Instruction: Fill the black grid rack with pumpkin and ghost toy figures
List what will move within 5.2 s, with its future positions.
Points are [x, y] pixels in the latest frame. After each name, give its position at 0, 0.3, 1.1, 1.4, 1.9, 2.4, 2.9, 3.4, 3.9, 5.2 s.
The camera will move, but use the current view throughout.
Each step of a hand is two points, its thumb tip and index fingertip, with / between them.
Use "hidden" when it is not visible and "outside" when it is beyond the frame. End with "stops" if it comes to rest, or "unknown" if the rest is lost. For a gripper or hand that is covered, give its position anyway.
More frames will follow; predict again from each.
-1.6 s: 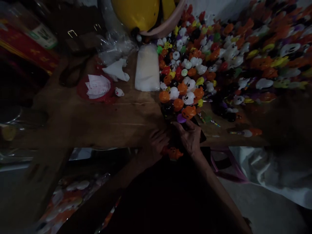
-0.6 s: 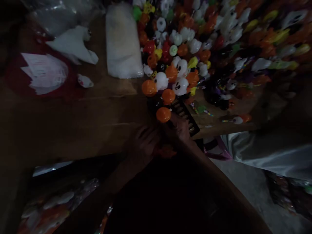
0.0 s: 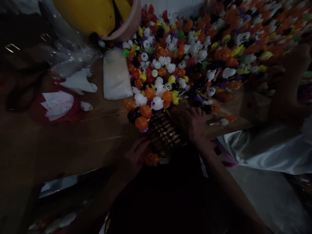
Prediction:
orange pumpkin figure with red base: [152, 159] [154, 157] [153, 156] [155, 156] [132, 165] [128, 131] [130, 137] [146, 136] hidden hidden
orange-faced figure with black hat: hidden hidden [182, 116] [175, 120] [164, 118] [159, 116] [158, 113] [156, 113] hidden hidden
left hand: [144, 148]/[152, 140] [147, 147]/[154, 135] [148, 147]/[154, 134] [147, 148]/[153, 135] [130, 147]/[138, 132] [135, 117]/[143, 109] [142, 125]/[149, 110] [149, 121]/[150, 109] [146, 121]/[147, 108] [144, 123]/[147, 110]
right hand: [180, 115]/[179, 112] [182, 106]/[180, 107] [176, 126]/[176, 125] [172, 128]/[169, 126] [170, 130]/[166, 124] [154, 120]/[153, 118] [153, 121]/[149, 121] [163, 126]/[155, 119] unknown

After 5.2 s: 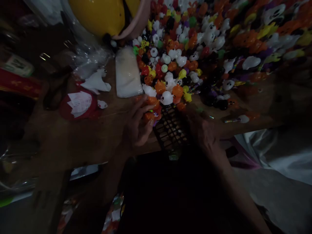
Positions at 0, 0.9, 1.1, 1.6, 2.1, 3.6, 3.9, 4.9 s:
orange pumpkin figure with red base: hidden [168, 113] [167, 112] [177, 110] [169, 112] [166, 113] [163, 115] [162, 114]
left hand: [153, 120]/[156, 107] [153, 124]/[156, 106] [153, 124]/[156, 107] [156, 126]/[156, 106] [153, 123]/[154, 102] [161, 117]/[159, 107] [168, 114]/[165, 105] [164, 116]/[169, 108]
right hand: [189, 118]/[188, 118] [162, 120]/[161, 120] [161, 121]/[161, 120] [163, 120]/[164, 120] [162, 120]/[165, 119] [162, 121]/[160, 123] [162, 124]/[161, 126] [195, 94]/[192, 96]

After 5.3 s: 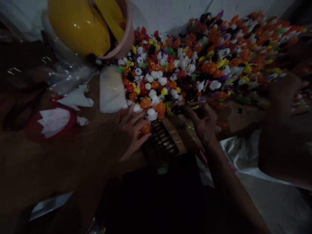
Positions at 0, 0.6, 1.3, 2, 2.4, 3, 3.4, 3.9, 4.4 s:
black toy figure: [178, 110] [175, 123] [170, 141] [179, 136] [187, 138] [181, 136] [169, 122] [168, 122] [158, 126]
left hand: [148, 130]/[152, 123] [150, 128]/[149, 119] [180, 150]/[175, 134] [188, 144]/[180, 127] [163, 136]/[164, 124] [149, 129]/[151, 122] [146, 132]/[149, 124] [134, 132]/[128, 110] [150, 137]/[143, 120]
right hand: [188, 108]/[189, 106] [180, 133]/[178, 130] [182, 154]/[176, 145] [180, 148]/[174, 145] [182, 153]/[175, 155] [170, 144]/[168, 145] [159, 129]/[159, 125] [166, 132]/[164, 130] [166, 134]/[164, 130]

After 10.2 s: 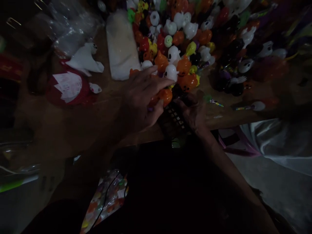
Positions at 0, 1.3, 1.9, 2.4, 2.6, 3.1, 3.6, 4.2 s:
orange pumpkin figure with black base: [188, 83] [178, 86] hidden hidden hidden hidden [179, 87] [179, 87]
green-faced witch figure with black hat: hidden hidden hidden hidden hidden [237, 39] [209, 85] [199, 79]
left hand: [158, 101]/[172, 82] [164, 99]/[171, 89] [186, 88]/[193, 63] [179, 92]/[196, 60] [180, 89]/[198, 60] [182, 93]/[182, 80] [179, 96]/[183, 81] [181, 98]/[179, 84]
right hand: [173, 97]/[174, 99] [171, 101]/[172, 103] [201, 93]/[194, 89] [272, 17]/[264, 18] [257, 21]/[248, 20] [236, 62]/[233, 68] [197, 98]/[195, 95] [202, 100]/[196, 97]

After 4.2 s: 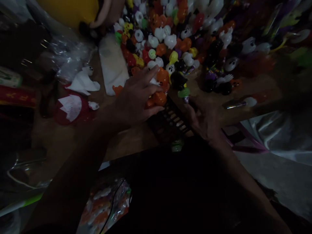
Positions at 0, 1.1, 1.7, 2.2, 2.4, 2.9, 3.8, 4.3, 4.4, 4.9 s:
white ghost figure with orange base: hidden hidden hidden hidden hidden hidden hidden [211, 71] [199, 87] [183, 87]
left hand: [164, 106]/[162, 92] [154, 79]/[162, 81] [127, 49]/[142, 53] [153, 81]/[158, 80] [157, 84]/[163, 84] [162, 84]/[166, 87] [161, 85]/[166, 88] [159, 88]/[163, 85] stops
right hand: [186, 104]/[181, 102] [168, 99]/[159, 92] [168, 96]/[158, 93] [165, 94]/[160, 99] [165, 96]/[159, 98] [175, 96]/[167, 96] [234, 49]/[229, 54] [196, 96]/[195, 94] [187, 102]/[186, 100] [171, 99]/[172, 99]

